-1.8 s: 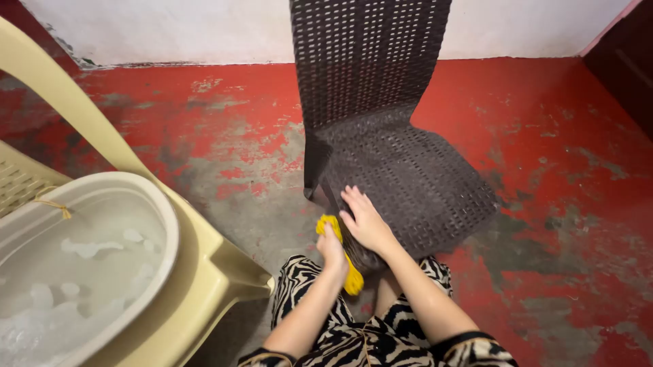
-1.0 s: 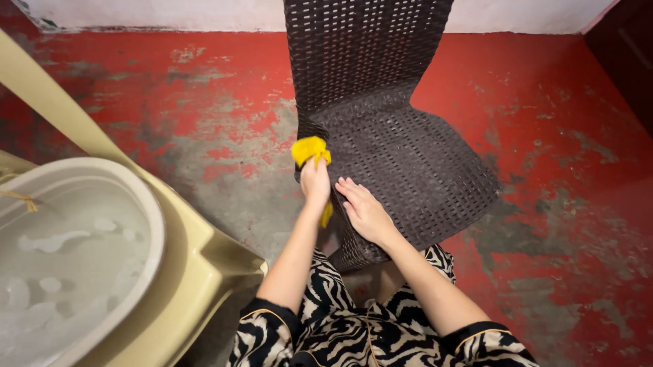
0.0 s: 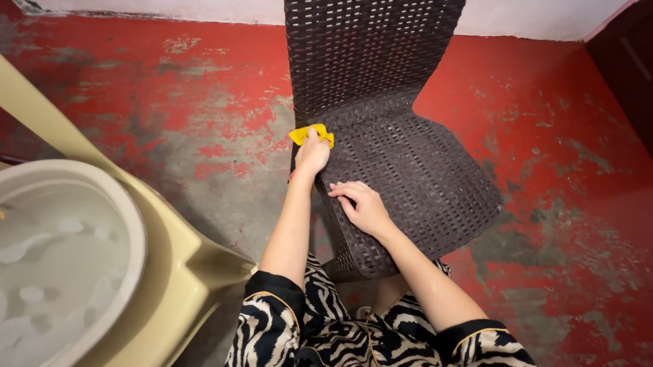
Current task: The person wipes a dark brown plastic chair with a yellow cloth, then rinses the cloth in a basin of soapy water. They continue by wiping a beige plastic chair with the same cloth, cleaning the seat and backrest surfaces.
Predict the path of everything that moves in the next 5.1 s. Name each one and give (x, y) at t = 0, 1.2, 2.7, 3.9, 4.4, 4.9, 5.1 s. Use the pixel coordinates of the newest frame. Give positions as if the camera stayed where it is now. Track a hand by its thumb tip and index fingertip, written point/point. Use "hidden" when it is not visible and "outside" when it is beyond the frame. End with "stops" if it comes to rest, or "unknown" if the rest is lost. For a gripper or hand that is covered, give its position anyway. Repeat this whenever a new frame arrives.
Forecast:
dark brown woven plastic chair: (390, 149) (390, 149) (390, 149) (386, 161) (403, 126) (404, 88) (403, 81)
yellow cloth: (310, 136) (313, 144) (243, 230) (400, 254) (421, 201) (433, 144) (437, 126)
left hand: (326, 138)/(316, 134) (321, 140)/(322, 131) (209, 211)/(226, 194) (364, 292)/(344, 255) (380, 225)/(358, 200) (399, 167)/(389, 152) (404, 149)/(400, 139)
right hand: (340, 198)/(334, 194) (331, 201)/(327, 176) (325, 222)/(310, 196) (400, 254)/(424, 236) (415, 210)/(441, 191) (415, 165)/(437, 133) (419, 139)/(431, 113)

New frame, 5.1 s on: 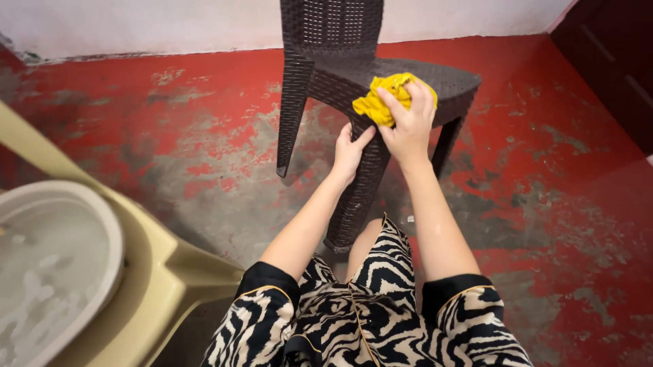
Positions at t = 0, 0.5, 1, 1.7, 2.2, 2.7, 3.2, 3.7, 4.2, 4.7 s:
dark brown woven plastic chair: (369, 73) (364, 69) (373, 78) (376, 80) (356, 76) (344, 71) (344, 77) (338, 77) stops
yellow cloth: (390, 100) (396, 78) (405, 102) (374, 172) (357, 203) (369, 96) (350, 160) (345, 202) (335, 142) (342, 192)
left hand: (371, 128)/(367, 121) (361, 128)/(369, 117) (363, 138)/(374, 131) (339, 130)/(372, 130) (347, 137)/(353, 132) (335, 136)/(342, 126) (329, 143)/(337, 133) (324, 145)/(331, 135) (314, 148)/(329, 140) (308, 145)/(333, 136)
right hand: (378, 115)/(381, 89) (389, 92)/(396, 67) (393, 123)/(397, 94) (359, 187)/(365, 166) (352, 218)/(350, 201) (369, 114)/(380, 81) (343, 170)/(352, 154) (340, 214)/(342, 198) (313, 165)/(315, 147) (328, 208)/(329, 194)

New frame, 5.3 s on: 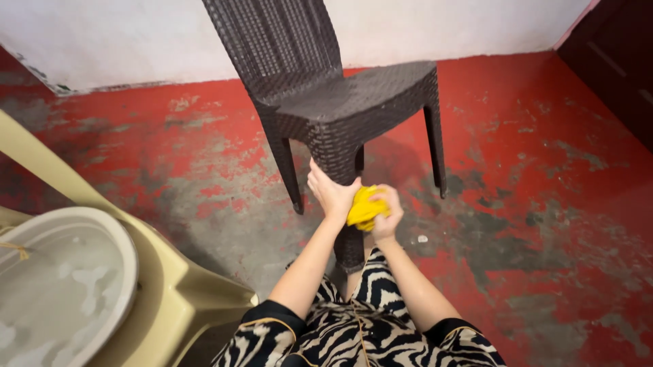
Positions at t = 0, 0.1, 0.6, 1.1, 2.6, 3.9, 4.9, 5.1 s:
yellow cloth: (366, 207) (381, 183) (383, 147) (346, 156) (364, 155) (342, 223) (364, 146) (357, 176)
left hand: (358, 178)/(310, 157) (357, 180)/(310, 156) (336, 179)/(295, 149) (299, 164)/(277, 130) (260, 123)/(267, 124) (334, 137)/(331, 148) (335, 150)/(347, 149) (336, 147)/(344, 142)
right hand: (377, 208)/(373, 198) (400, 174)/(400, 161) (390, 130)/(382, 126) (348, 145)/(355, 134) (364, 170)/(366, 151) (337, 235)/(336, 222) (355, 158)/(363, 143) (347, 188)/(351, 179)

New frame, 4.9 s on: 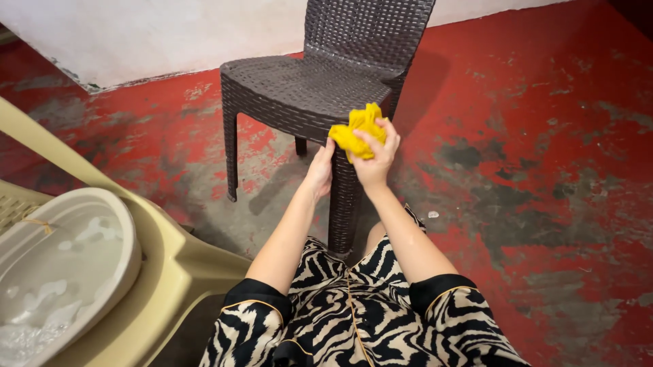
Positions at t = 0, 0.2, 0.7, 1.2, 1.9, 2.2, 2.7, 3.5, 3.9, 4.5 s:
dark brown woven plastic chair: (324, 92) (331, 92) (325, 88) (319, 97) (318, 92) (314, 95) (311, 93) (358, 100) (352, 98) (351, 101)
yellow cloth: (358, 134) (354, 165) (340, 220) (367, 142) (352, 206) (372, 163) (368, 139) (353, 146) (340, 152) (348, 172)
left hand: (332, 139)/(345, 137) (332, 135)/(342, 130) (327, 133)/(332, 146) (320, 148)/(318, 152) (317, 151)/(314, 155) (316, 153)/(319, 157) (315, 148)/(299, 157) (267, 136)/(285, 143) (265, 137)/(254, 142) (304, 129)/(301, 112)
right hand: (350, 147)/(357, 131) (344, 178)/(348, 169) (335, 233)/(334, 224) (371, 140)/(382, 130) (354, 204)/(360, 192) (384, 158)/(375, 147) (371, 123)/(365, 123) (362, 128)/(354, 123) (347, 131)/(343, 131) (340, 166)/(358, 150)

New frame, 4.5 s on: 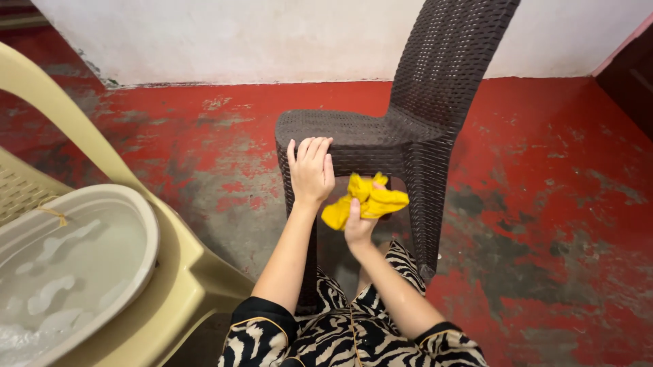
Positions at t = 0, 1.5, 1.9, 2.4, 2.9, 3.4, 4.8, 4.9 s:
dark brown woven plastic chair: (377, 136) (374, 136) (379, 132) (373, 132) (376, 131) (375, 130) (364, 146) (364, 145)
yellow cloth: (364, 201) (403, 159) (403, 177) (406, 203) (423, 141) (417, 180) (412, 198) (412, 200)
left hand: (329, 155)/(328, 140) (379, 156)/(373, 141) (394, 159)/(384, 135) (391, 179)/(393, 133) (381, 160)/(395, 136) (377, 158)/(392, 133) (381, 166)/(393, 140) (384, 165)/(392, 138)
right hand: (357, 195)/(376, 182) (387, 177)/(400, 151) (397, 186)/(399, 166) (397, 206)/(406, 191) (411, 159)/(411, 135) (410, 195)/(407, 173) (403, 206)/(409, 185) (403, 212)/(407, 189)

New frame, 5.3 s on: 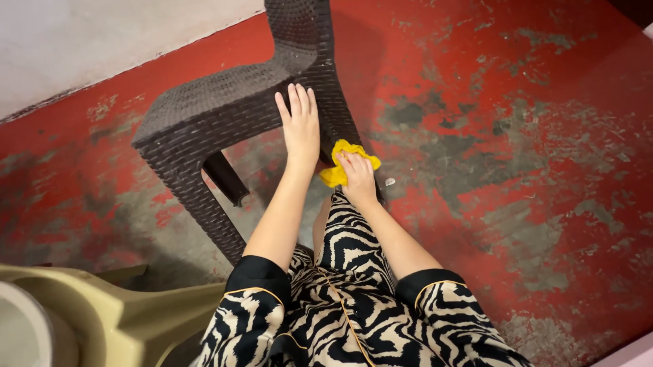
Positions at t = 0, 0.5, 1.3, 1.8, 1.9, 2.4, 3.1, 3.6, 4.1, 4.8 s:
dark brown woven plastic chair: (250, 100) (252, 97) (256, 94) (259, 88) (258, 87) (280, 74) (307, 53) (270, 76) (261, 77) (261, 77)
yellow cloth: (347, 162) (354, 171) (349, 148) (331, 94) (334, 95) (347, 100) (317, 131) (260, 179) (273, 181) (287, 188)
left hand: (311, 116)/(306, 86) (309, 116)/(308, 92) (311, 128)/(308, 103) (289, 134)/(270, 137) (268, 132)/(259, 145) (249, 100)/(255, 100) (256, 95)/(267, 102) (217, 128)/(221, 124) (243, 166)/(245, 158) (285, 151)/(286, 150)
right hand: (344, 176)/(337, 154) (352, 182)/(347, 162) (355, 134)/(361, 111) (316, 77)/(333, 52) (315, 77)/(329, 53) (336, 74)/(352, 55) (315, 116)/(326, 106) (261, 170)/(272, 153) (264, 157)/(273, 151) (317, 138)/(328, 121)

